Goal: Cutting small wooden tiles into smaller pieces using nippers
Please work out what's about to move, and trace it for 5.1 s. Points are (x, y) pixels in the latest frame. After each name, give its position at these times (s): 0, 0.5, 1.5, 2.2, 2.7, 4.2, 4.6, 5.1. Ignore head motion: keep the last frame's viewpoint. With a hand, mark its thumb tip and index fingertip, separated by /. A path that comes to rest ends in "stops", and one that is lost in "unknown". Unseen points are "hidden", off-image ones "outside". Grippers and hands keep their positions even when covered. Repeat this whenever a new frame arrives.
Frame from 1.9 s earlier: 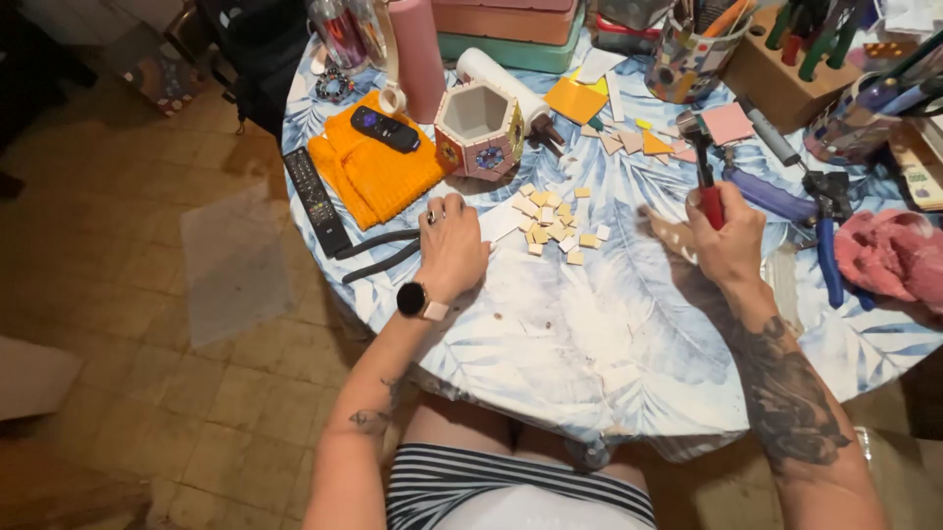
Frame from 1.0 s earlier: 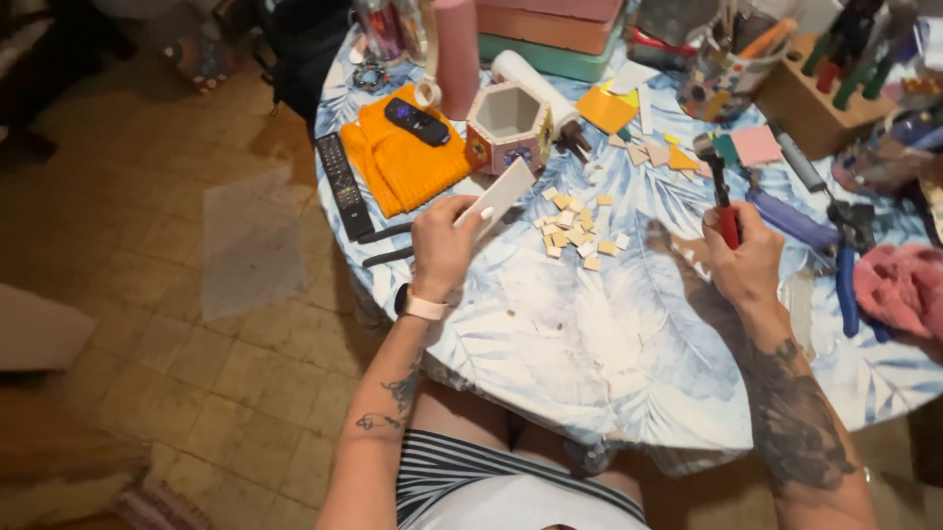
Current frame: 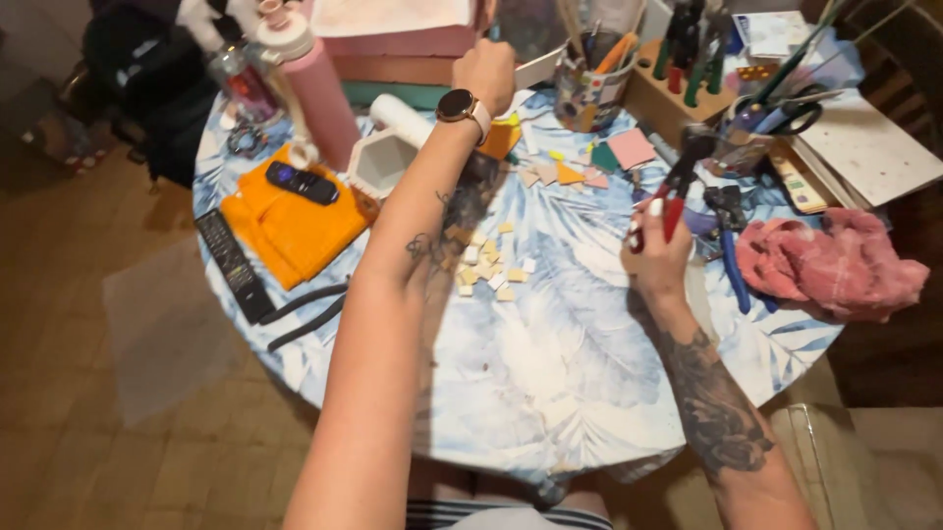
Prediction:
red-handled tile nippers: (675, 184) (667, 179) (651, 185) (638, 196) (595, 220) (594, 216) (601, 204) (581, 209)
wide white tile piece: (533, 71) (498, 99) (476, 115) stops
narrow white tile strip: (521, 133) (521, 133) hidden (551, 223) (515, 267) (516, 257) (512, 253) (498, 248)
left hand: (499, 69)/(501, 71) (471, 94)/(466, 95) (546, 131)/(533, 135) (514, 208)/(511, 209) (309, 461)/(316, 475) outside/(307, 471) (469, 267)/(432, 194) (489, 260)/(480, 234)
right hand: (652, 207)/(637, 210) (645, 203)/(628, 208) (631, 208)/(618, 208) (580, 234)/(594, 229) (545, 275)/(561, 258) (548, 267)/(560, 250) (541, 261)/(558, 238) (531, 259)/(546, 243)

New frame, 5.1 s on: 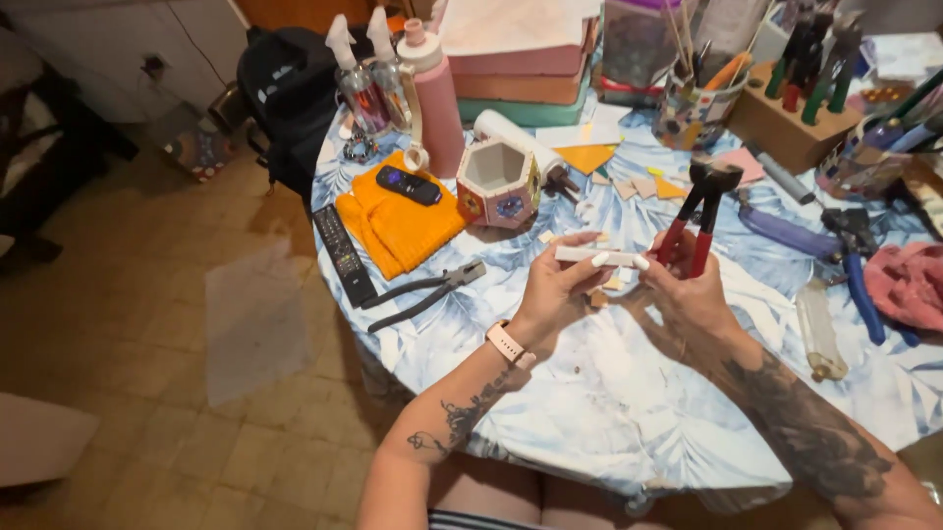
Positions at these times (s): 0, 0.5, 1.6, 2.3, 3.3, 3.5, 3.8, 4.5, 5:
red-handled tile nippers: (697, 216) (679, 232) (651, 261) stops
narrow white tile strip: (598, 256) (572, 241) (569, 246) (570, 245) (576, 247) (577, 247) (579, 247) (577, 242) (584, 250)
left hand: (599, 259)/(590, 236) (570, 245)/(569, 231) (573, 247)/(570, 237) (573, 244)/(569, 236) (573, 245)/(570, 245) (581, 244)/(576, 244) (579, 245)/(574, 245) (563, 238)/(560, 238) (575, 243)/(575, 245)
right hand: (640, 262)/(656, 248) (664, 263)/(666, 242) (669, 285)/(667, 258) (669, 283)/(671, 261) (668, 284)/(667, 256) (665, 287)/(664, 258) (665, 286)/(667, 261) (665, 283)/(676, 267) (666, 283)/(673, 258)

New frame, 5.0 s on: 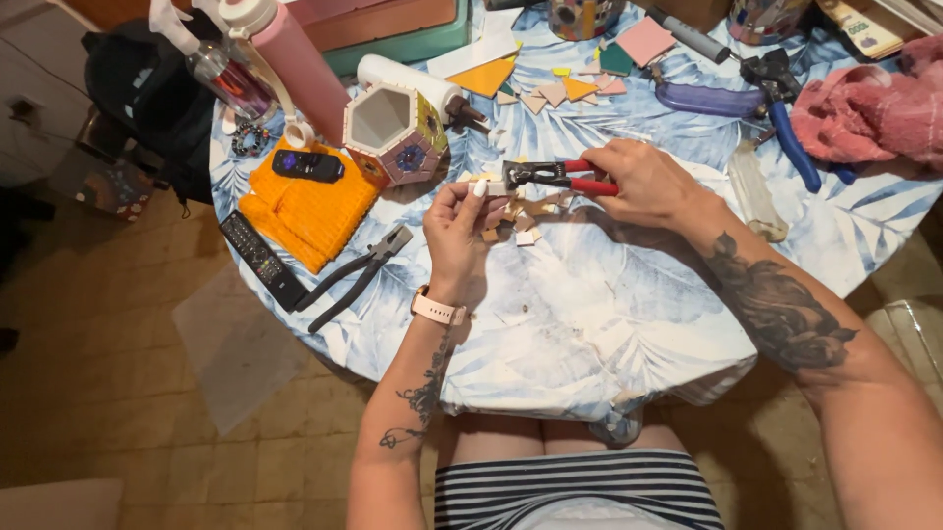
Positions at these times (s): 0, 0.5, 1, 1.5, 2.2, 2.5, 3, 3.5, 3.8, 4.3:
left hand: (476, 185)/(478, 186) (478, 186)/(481, 189) (479, 186)/(481, 190) (472, 183)/(478, 187) (477, 187)/(478, 185) (483, 190)/(486, 187) (484, 193)/(486, 188) (472, 194)/(505, 180) (471, 197)/(499, 185) (480, 197)/(507, 185)

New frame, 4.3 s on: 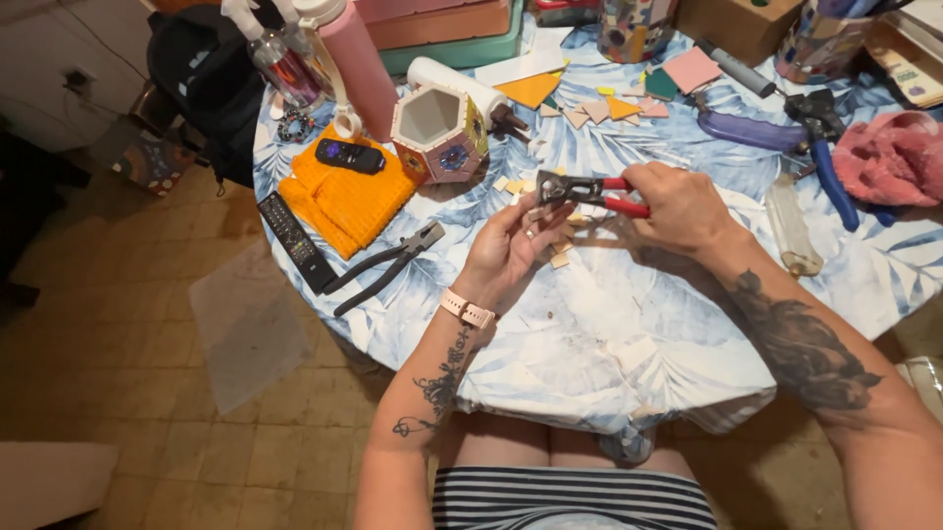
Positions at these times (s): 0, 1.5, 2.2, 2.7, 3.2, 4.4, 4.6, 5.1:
red-handled tile nippers: (592, 193) (639, 141) (627, 148) stops
small white square tile: hidden hidden hidden hidden (510, 190) (489, 178) (489, 174) (506, 182)
left hand: (519, 198)/(546, 189) (607, 303)/(626, 278) (522, 251)/(530, 229) (522, 219)/(525, 208) (509, 196)/(523, 184) (495, 191)/(498, 157) (488, 179)/(502, 158) (505, 184)/(513, 175)
right hand: (615, 204)/(626, 187) (644, 178)/(653, 157) (636, 181)/(641, 162) (646, 182)/(643, 155) (639, 181)/(640, 158) (638, 181)/(640, 165) (637, 181)/(641, 165) (643, 183)/(633, 149)

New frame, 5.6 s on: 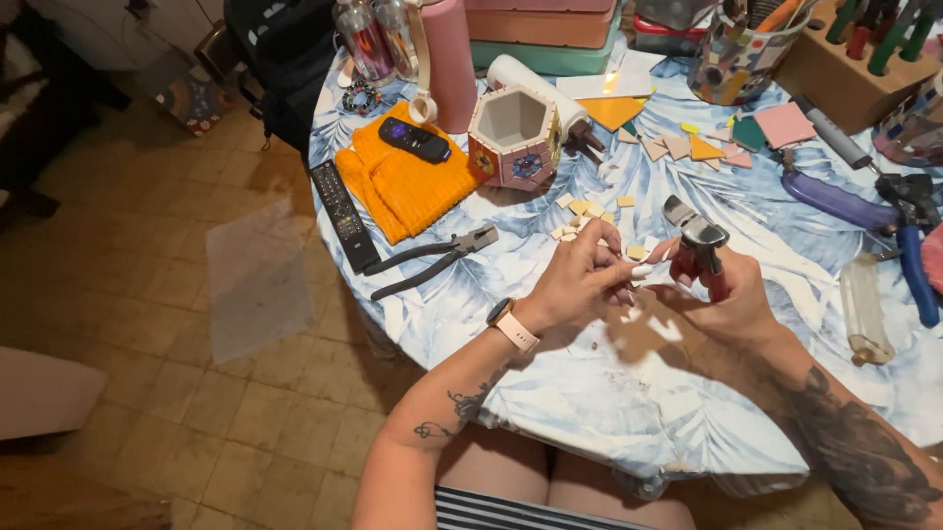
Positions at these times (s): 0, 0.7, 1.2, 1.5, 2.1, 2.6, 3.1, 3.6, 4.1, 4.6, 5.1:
red-handled tile nippers: (703, 250) (677, 251) (598, 321) (621, 286) (629, 274) (665, 231) (703, 204) (701, 204) (692, 205) stops
small white square tile: (641, 268) (628, 312) (619, 341) (619, 351) stops
small white square tile: hidden hidden hidden hidden hidden hidden hidden hidden hidden (620, 267) (594, 350)
left hand: (635, 270)/(617, 255) (612, 244)/(604, 224) (547, 251)/(552, 244) (561, 266)/(554, 250) (564, 243)/(563, 243) (556, 208)/(558, 216) (542, 226)/(550, 213) (551, 232)/(562, 215) (607, 276)/(614, 254) (613, 281)/(622, 262) (586, 293)/(603, 284)
right hand: (651, 301)/(658, 272) (644, 282)/(662, 252) (629, 356)/(619, 314) (623, 340)/(619, 290) (632, 323)/(625, 282) (651, 275)/(653, 252) (683, 232)/(672, 240) stops

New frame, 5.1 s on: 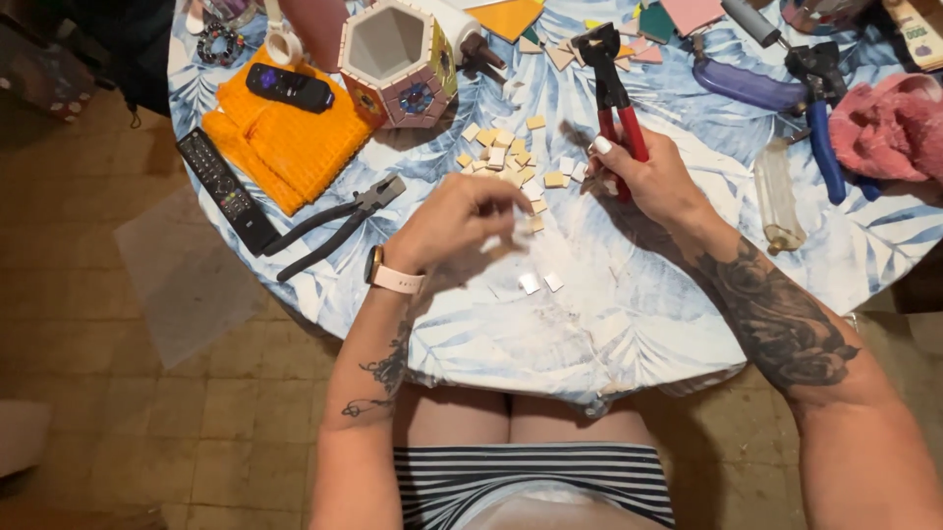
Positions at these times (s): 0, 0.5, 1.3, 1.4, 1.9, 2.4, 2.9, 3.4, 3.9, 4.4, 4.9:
left hand: (511, 226)/(528, 212) (514, 209)/(529, 191) (529, 243)/(516, 218) (528, 234)/(516, 218) (526, 223)/(521, 225) (511, 220)/(513, 206) (539, 222)/(531, 186) (504, 185)/(501, 175) (538, 231)/(517, 209) (512, 202)/(508, 205) (508, 188)/(517, 162)

